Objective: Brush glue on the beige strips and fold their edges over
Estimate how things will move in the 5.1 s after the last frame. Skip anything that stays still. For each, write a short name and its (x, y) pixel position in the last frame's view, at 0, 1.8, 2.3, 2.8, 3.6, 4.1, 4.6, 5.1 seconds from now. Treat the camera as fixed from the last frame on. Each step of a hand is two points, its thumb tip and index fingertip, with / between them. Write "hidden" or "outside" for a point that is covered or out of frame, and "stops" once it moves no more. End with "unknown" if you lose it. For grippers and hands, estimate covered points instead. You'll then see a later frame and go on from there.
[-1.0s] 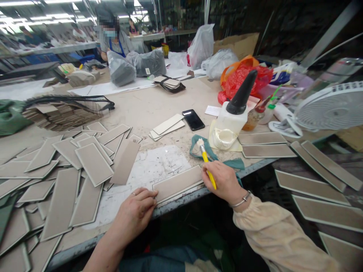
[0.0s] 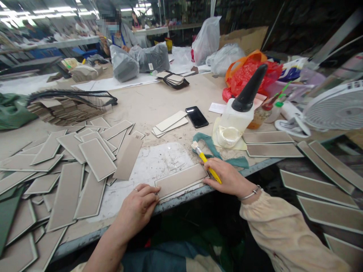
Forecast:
yellow-handled glue brush: (206, 162) hidden hidden (209, 155) (215, 151) (208, 155) (209, 157) (206, 161)
beige strip with cream border: (181, 181) (179, 185) (182, 183) (179, 179) (180, 171) (178, 178) (178, 174) (162, 167)
left hand: (155, 200)/(158, 204) (166, 202)/(167, 200) (175, 192)/(165, 181) (167, 187)/(159, 192) (158, 186)/(164, 182) (143, 180)/(146, 191) (138, 177)/(146, 184) (121, 175)/(132, 175)

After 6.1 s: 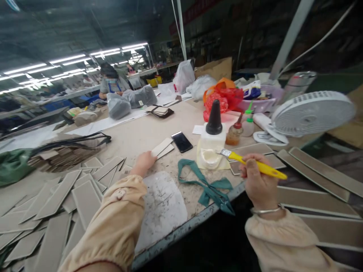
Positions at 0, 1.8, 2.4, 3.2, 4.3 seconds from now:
yellow-handled glue brush: (252, 163) (240, 163) (175, 208) (177, 205) (166, 218)
cream backing strip: (161, 147) (171, 207) (159, 215) (157, 217) (159, 213)
left hand: (156, 158)/(153, 154) (155, 215)/(154, 205) (149, 242)/(155, 237) (148, 240)/(153, 240) (149, 239)/(152, 241)
right hand: (246, 160)/(242, 161) (234, 157)/(232, 161) (171, 207)/(173, 209) (172, 204)/(175, 207) (159, 217)/(163, 221)

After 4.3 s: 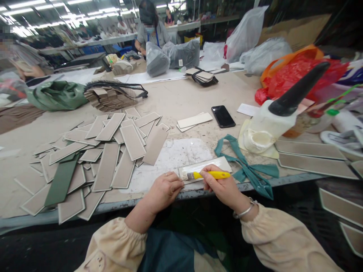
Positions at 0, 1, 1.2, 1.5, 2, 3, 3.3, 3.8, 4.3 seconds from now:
yellow-handled glue brush: (206, 175) (257, 165) (253, 164) (246, 163) (255, 164) (255, 155) (245, 160) (243, 155) (230, 153)
cream backing strip: (204, 169) (205, 171) (205, 170) (206, 170) (207, 172) (210, 181) (210, 181) (210, 181) (203, 178)
plain beige strip: (155, 145) (155, 145) (155, 145) (155, 145) (155, 145) (180, 160) (208, 174) (209, 170) (203, 170)
left hand: (183, 186)/(184, 188) (183, 185)/(184, 188) (183, 185)/(184, 189) (183, 185)/(183, 189) (183, 186)/(182, 191) (162, 160)/(163, 158) (191, 168)/(192, 166) (176, 180)/(180, 180) (177, 182)/(181, 183)
right hand: (202, 172)/(202, 177) (249, 161)/(248, 166) (246, 160)/(245, 165) (246, 158)/(244, 162) (247, 159)/(245, 163) (247, 163)/(245, 158) (235, 167)/(240, 167) (231, 159)/(237, 157) (222, 159)/(226, 157)

